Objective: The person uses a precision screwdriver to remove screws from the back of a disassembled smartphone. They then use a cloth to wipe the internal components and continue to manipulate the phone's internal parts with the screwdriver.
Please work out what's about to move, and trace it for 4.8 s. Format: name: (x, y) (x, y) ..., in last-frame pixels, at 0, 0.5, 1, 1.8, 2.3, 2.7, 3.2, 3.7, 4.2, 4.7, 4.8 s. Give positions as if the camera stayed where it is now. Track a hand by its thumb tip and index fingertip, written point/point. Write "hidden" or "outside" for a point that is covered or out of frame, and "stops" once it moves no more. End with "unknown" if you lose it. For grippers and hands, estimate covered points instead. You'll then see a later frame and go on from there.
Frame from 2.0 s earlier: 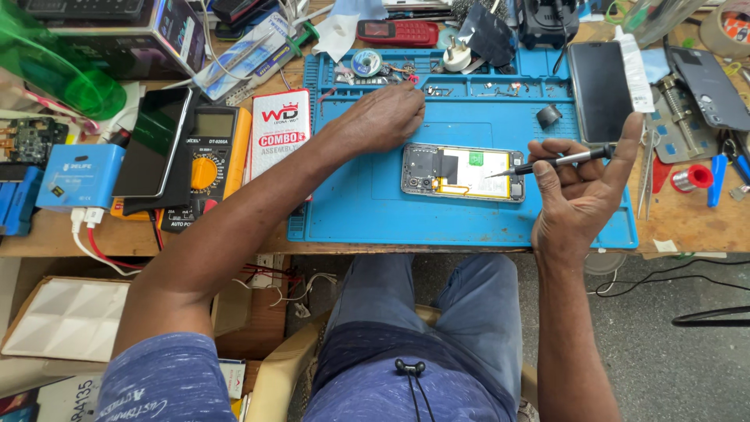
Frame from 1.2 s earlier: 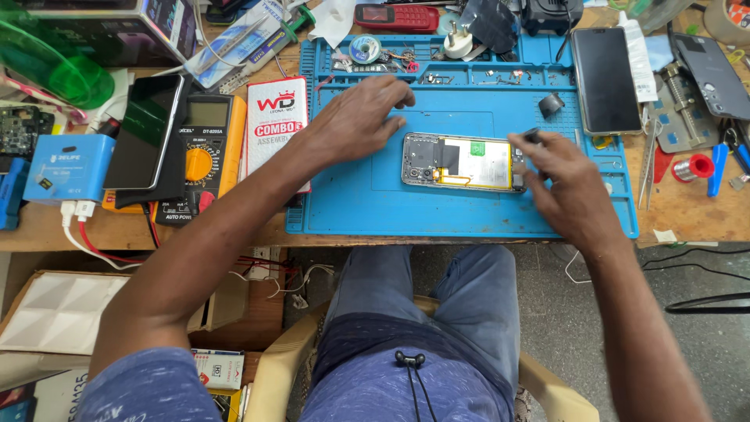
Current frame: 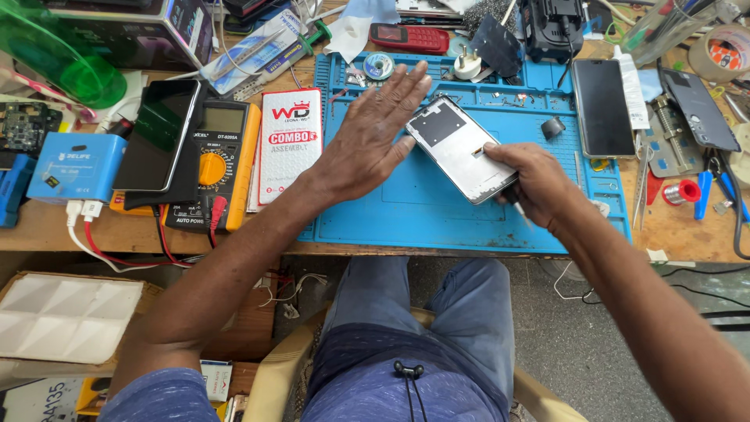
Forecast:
opened smartphone with exposed battery: (462, 149) (461, 152) (499, 133) (457, 185) stops
black and silver precision screwdriver: (514, 202) (505, 206) (552, 211) (490, 189) (559, 159) (549, 181) (479, 125) (431, 115) (425, 118) (433, 113) (435, 112)
left hand: (411, 140)/(423, 83) (396, 122)/(401, 64) (392, 113)/(405, 88) (402, 148)/(405, 145) (407, 153)/(405, 150) (404, 156)/(406, 143) (402, 145)/(403, 142) (395, 160)/(401, 147) (404, 140)/(419, 109) (401, 141)/(406, 118) (400, 142)/(404, 127)
right hand: (489, 144)/(479, 161) (494, 148)/(479, 162) (522, 160)/(518, 176) (482, 225)/(482, 185) (543, 178)/(539, 131) (542, 181)/(574, 121) (460, 134)/(538, 76) (419, 130)/(453, 74) (416, 133)/(433, 72) (423, 129)/(458, 64) (426, 126)/(467, 61)

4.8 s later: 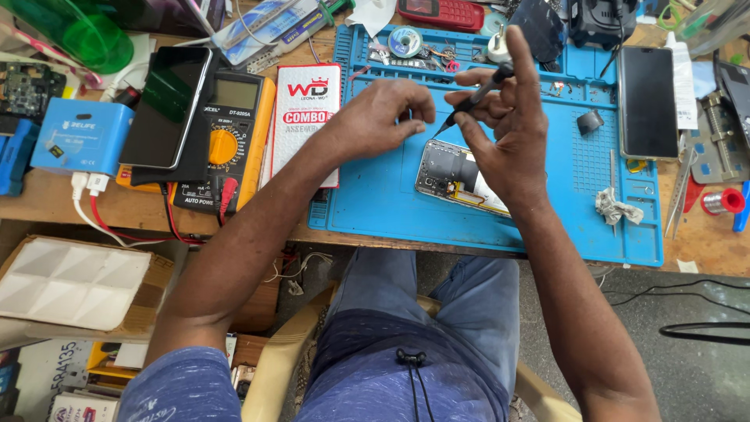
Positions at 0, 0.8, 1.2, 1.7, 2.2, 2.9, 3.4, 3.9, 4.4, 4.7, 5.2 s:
black and silver precision screwdriver: (471, 102) (616, 169) (610, 168) (598, 167) (603, 169) (573, 155) (480, 118) (476, 118) (464, 115) (516, 109) (581, 161)
left hand: (426, 131)/(432, 116) (427, 145)/(427, 136) (459, 109)/(450, 108) (451, 105)/(454, 111) (442, 138)/(437, 138) (432, 146)/(436, 143) (432, 145)/(434, 143) (433, 146)/(432, 145) (434, 143)/(435, 140) (434, 146)/(433, 144) (443, 147)/(440, 141)
right hand: (457, 117)/(516, 48) (591, 177)/(714, 148) (585, 175)/(710, 145) (576, 174)/(686, 143) (577, 175)/(696, 141) (548, 161)/(646, 119) (467, 126)/(515, 72) (460, 128)/(504, 73) (458, 133)/(479, 71) (493, 122)/(564, 66) (560, 167)/(659, 133)

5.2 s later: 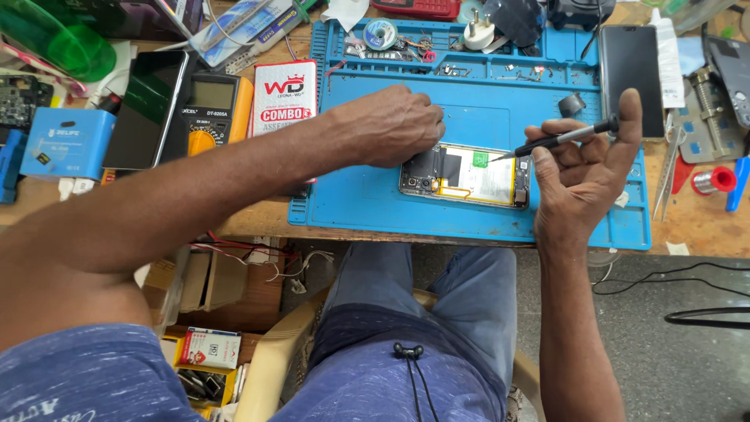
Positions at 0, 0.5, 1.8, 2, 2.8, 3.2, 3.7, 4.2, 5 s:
black and silver precision screwdriver: (555, 141) (557, 142) (552, 145) (551, 147) (501, 127) (474, 132) (491, 130) (446, 137) (425, 136)
left hand: (420, 137)/(417, 131) (428, 142)/(422, 135) (433, 145)/(427, 140) (436, 140)/(426, 133) (411, 174)/(417, 120) (407, 164)/(407, 161) (408, 163)/(403, 158) (407, 170)/(411, 156) (406, 171)/(415, 147)
right hand: (535, 148)/(630, 106) (535, 152)/(627, 108) (536, 160)/(621, 110) (537, 160)/(623, 111) (477, 144)/(548, 93) (455, 139)/(519, 94) (471, 138)/(543, 95) (435, 149)/(480, 98) (417, 154)/(432, 94)

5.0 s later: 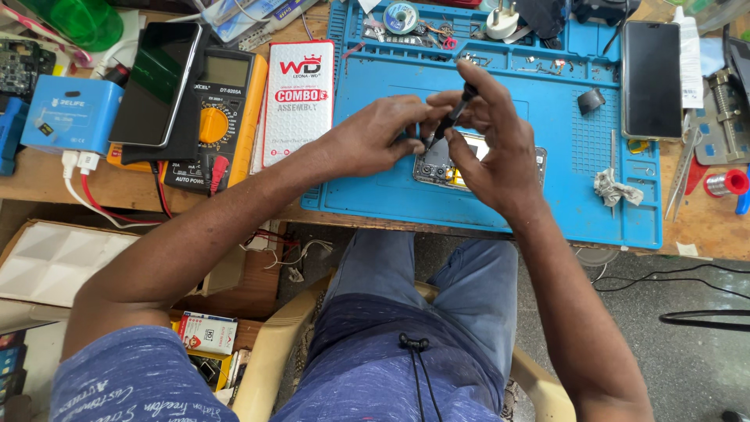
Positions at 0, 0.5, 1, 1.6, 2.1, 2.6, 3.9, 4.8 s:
black and silver precision screwdriver: (451, 115) (451, 106) (510, 94) (581, 100) (483, 136) (490, 138) (576, 158) (471, 124)
left hand: (424, 152)/(435, 128) (448, 140)/(455, 102) (436, 141)/(438, 129) (458, 92)/(474, 78) (425, 176)/(444, 110) (433, 174)/(437, 160) (472, 94)/(470, 88) (415, 173)/(430, 118)
right hand: (439, 134)/(465, 71) (436, 132)/(459, 57) (498, 107)/(571, 44) (555, 110)/(655, 70) (466, 145)/(512, 99) (476, 146)/(525, 103) (565, 158)/(642, 129) (459, 134)/(506, 88)

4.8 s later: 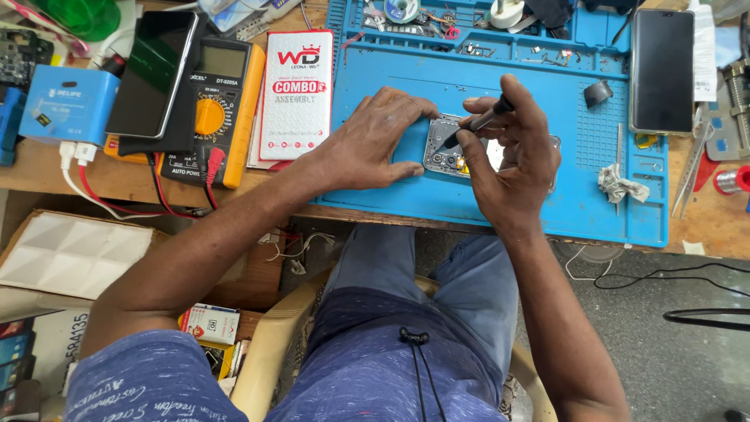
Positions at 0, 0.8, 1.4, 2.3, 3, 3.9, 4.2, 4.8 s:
black and silver precision screwdriver: (475, 125) (518, 123) (512, 122) (471, 131) (459, 126) (552, 135) (570, 149) (608, 146)
left hand: (419, 174)/(434, 118) (427, 154)/(422, 146) (427, 152)/(424, 147) (423, 176)/(427, 150) (423, 176)/(426, 151) (419, 156)/(421, 151) stops
right hand: (463, 135)/(510, 89) (508, 124)/(579, 91) (503, 124)/(575, 89) (460, 138)/(504, 96) (444, 140)/(475, 83) (536, 141)/(626, 99) (555, 153)/(651, 119) (591, 151)/(692, 122)

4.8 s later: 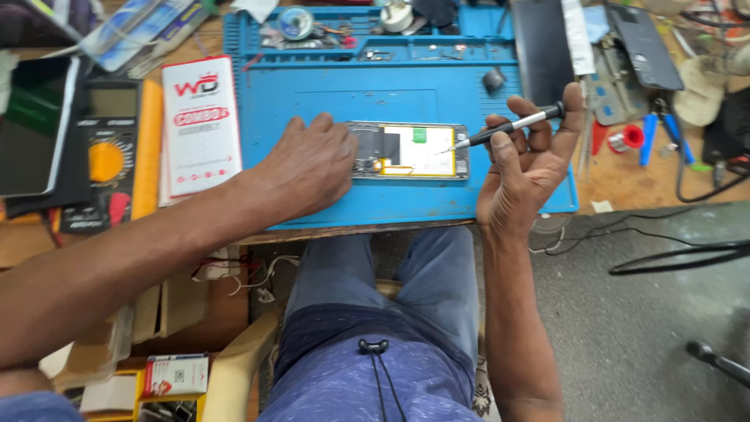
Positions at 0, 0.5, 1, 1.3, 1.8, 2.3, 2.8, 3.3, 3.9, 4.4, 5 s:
black and silver precision screwdriver: (506, 129) (510, 131) (524, 127) (515, 129) (483, 129) (396, 131) (387, 134) (358, 125) (366, 121) (359, 121) (357, 117)
left hand: (340, 171)/(336, 157) (341, 167)/(340, 157) (354, 159)/(346, 151) (371, 87)/(365, 83) (365, 107)/(361, 90) (358, 189)/(357, 119) (360, 188)/(357, 119) (352, 157)/(356, 81) (376, 153)/(365, 88) (369, 147)/(379, 96) (387, 149)/(369, 102)
right hand: (492, 137)/(572, 96) (503, 136)/(582, 93) (507, 133)/(584, 94) (500, 135)/(576, 97) (469, 136)/(544, 93) (391, 134)/(425, 88) (379, 145)/(406, 95) (352, 148)/(345, 94) (352, 134)/(344, 82) (355, 137)/(349, 88) (347, 135)/(367, 87)

